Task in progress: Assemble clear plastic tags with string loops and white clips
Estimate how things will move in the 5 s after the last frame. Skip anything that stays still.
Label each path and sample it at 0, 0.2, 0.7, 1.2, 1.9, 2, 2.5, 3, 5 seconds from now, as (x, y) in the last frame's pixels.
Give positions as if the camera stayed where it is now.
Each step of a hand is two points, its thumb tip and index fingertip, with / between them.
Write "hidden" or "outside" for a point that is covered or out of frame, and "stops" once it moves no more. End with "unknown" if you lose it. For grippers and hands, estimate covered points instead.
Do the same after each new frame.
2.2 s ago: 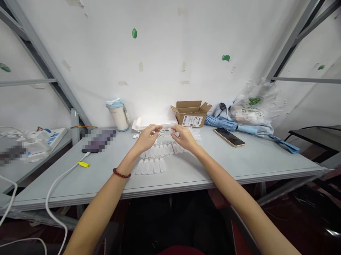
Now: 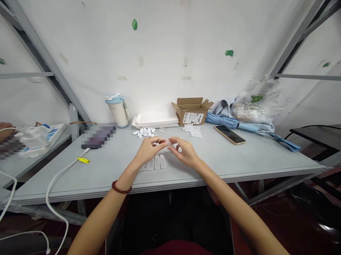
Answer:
clear plastic tag: (168, 143) (168, 145) (171, 145) (170, 149) (167, 160) stops
white string loop: (164, 142) (165, 142) (170, 138) (169, 142) hidden hidden hidden hidden (166, 154)
left hand: (169, 143)/(169, 144) (169, 143)/(167, 145) (172, 147)/(171, 140) (172, 155)/(173, 145) (169, 169)/(170, 161) (169, 170)/(170, 161) (169, 167)/(170, 160) (169, 166)/(169, 158) (158, 133)/(165, 131)
right hand: (169, 147)/(167, 142) (168, 148)/(166, 143) (171, 144)/(169, 141) (171, 147)/(167, 147) (171, 159)/(171, 163) (171, 159)/(172, 163) (171, 159)/(172, 164) (170, 159)/(170, 163) (191, 129)/(186, 126)

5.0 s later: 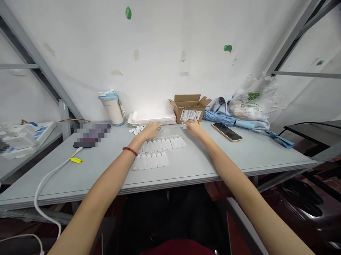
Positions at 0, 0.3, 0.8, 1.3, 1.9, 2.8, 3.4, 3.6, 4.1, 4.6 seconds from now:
clear plastic tag: (184, 127) (183, 126) (183, 126) (182, 126) (169, 140) (168, 141) (174, 124) (175, 110) (171, 116) (172, 140)
white string loop: hidden hidden (159, 127) (158, 123) (162, 135) (165, 138) (177, 115) (179, 102) (175, 106) (169, 141)
left hand: (155, 131)/(162, 129) (154, 131)/(163, 129) (153, 127)/(161, 126) (156, 124)/(157, 122) (164, 138)/(160, 134) (166, 140)/(166, 140) (188, 156)/(189, 160) (222, 174)/(220, 170) (215, 169)/(207, 181) (170, 141)/(168, 146)
right hand: (188, 127)/(183, 123) (187, 127)/(181, 124) (185, 129)/(183, 124) (188, 129)/(183, 124) (170, 144)/(167, 139) (167, 146)/(164, 137) (172, 125)/(174, 120) (173, 108)/(174, 107) (168, 115)/(170, 112) (169, 142)/(169, 136)

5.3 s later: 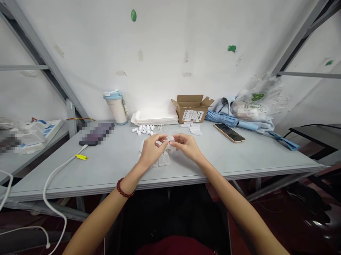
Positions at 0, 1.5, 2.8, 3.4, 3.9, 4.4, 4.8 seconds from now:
clear plastic tag: (171, 141) (172, 156) (172, 154) (172, 158) stops
white string loop: (169, 138) hidden hidden (170, 150) stops
left hand: (169, 140)/(169, 138) (175, 164)/(174, 156) (175, 162)/(173, 150) (155, 126)/(160, 128) (156, 131)/(163, 129) unknown
right hand: (169, 143)/(170, 140) (174, 157)/(175, 159) (174, 157)/(175, 159) (192, 120)/(189, 119) (188, 126)/(185, 124) (187, 127)/(184, 124) (186, 127)/(183, 124)

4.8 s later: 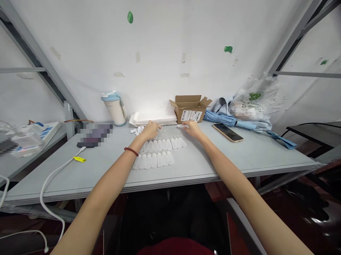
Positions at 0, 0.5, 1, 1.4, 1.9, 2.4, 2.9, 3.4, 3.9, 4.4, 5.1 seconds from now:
clear plastic tag: (181, 126) (181, 126) (180, 125) (176, 128) (173, 127) (172, 128) (171, 130) (171, 131) (172, 130) (173, 130) (175, 148)
white string loop: hidden (160, 128) (159, 126) (160, 128) (167, 125) (168, 126) (167, 128) (168, 127) (168, 124) (170, 131) (173, 139)
left hand: (154, 131)/(161, 130) (154, 132)/(160, 130) (155, 126)/(158, 126) (157, 129)/(160, 127) (166, 124)/(166, 123) (168, 126)/(167, 127) (170, 128)/(169, 129) (171, 128)/(167, 125) (167, 128)/(167, 122) (176, 138)/(174, 128) (176, 156)/(175, 145)
right hand: (185, 128)/(181, 125) (184, 127)/(181, 124) (182, 127)/(179, 124) (178, 130)/(175, 127) (174, 131)/(173, 128) (174, 131)/(172, 128) (173, 134)/(170, 128) (170, 134)/(169, 128) (170, 132)/(172, 128) (171, 131)/(174, 128) (177, 144)/(175, 146)

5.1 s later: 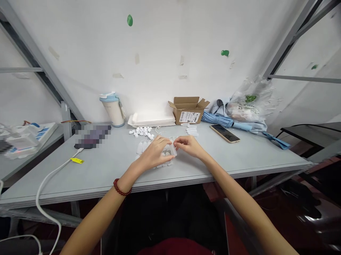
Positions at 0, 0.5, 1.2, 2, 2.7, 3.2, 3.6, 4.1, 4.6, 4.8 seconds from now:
clear plastic tag: (173, 149) (175, 159) stops
clear plastic tag: hidden hidden hidden hidden hidden (190, 129) (189, 130) (180, 131) (175, 133) (175, 133)
white string loop: (172, 140) hidden hidden hidden (172, 151) stops
left hand: (174, 157)/(174, 146) (177, 166)/(178, 156) (177, 167)/(177, 157) (176, 165)/(175, 156) (154, 134)/(158, 136) (152, 134)/(160, 135) (153, 137)/(161, 137) (157, 133)/(168, 132) (163, 136)/(174, 134) (164, 137)/(175, 134)
right hand: (176, 145)/(174, 147) (179, 151)/(177, 156) (181, 149)/(180, 155) (179, 151)/(178, 158) (188, 131)/(184, 134) (196, 129)/(192, 129) (194, 135)/(191, 133) (179, 133)/(179, 128) (175, 137)/(173, 130) (174, 138)/(171, 130)

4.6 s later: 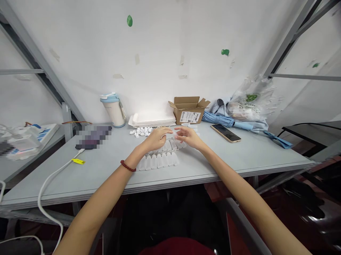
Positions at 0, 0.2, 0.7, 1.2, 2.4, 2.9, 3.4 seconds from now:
clear plastic tag: (176, 133) (175, 133) (176, 133) (174, 133) (181, 155) (180, 154) (183, 144)
left hand: (164, 136)/(174, 134) (165, 137)/(175, 134) (167, 136)/(175, 137) (169, 136)/(174, 132) (184, 163)/(178, 153) (183, 164)/(178, 155) (179, 146)/(173, 142)
right hand: (175, 137)/(173, 130) (175, 138)/(172, 130) (175, 135)/(175, 131) (175, 137)/(177, 133) (182, 143)/(182, 153) (182, 148)/(182, 157) (187, 138)/(186, 145)

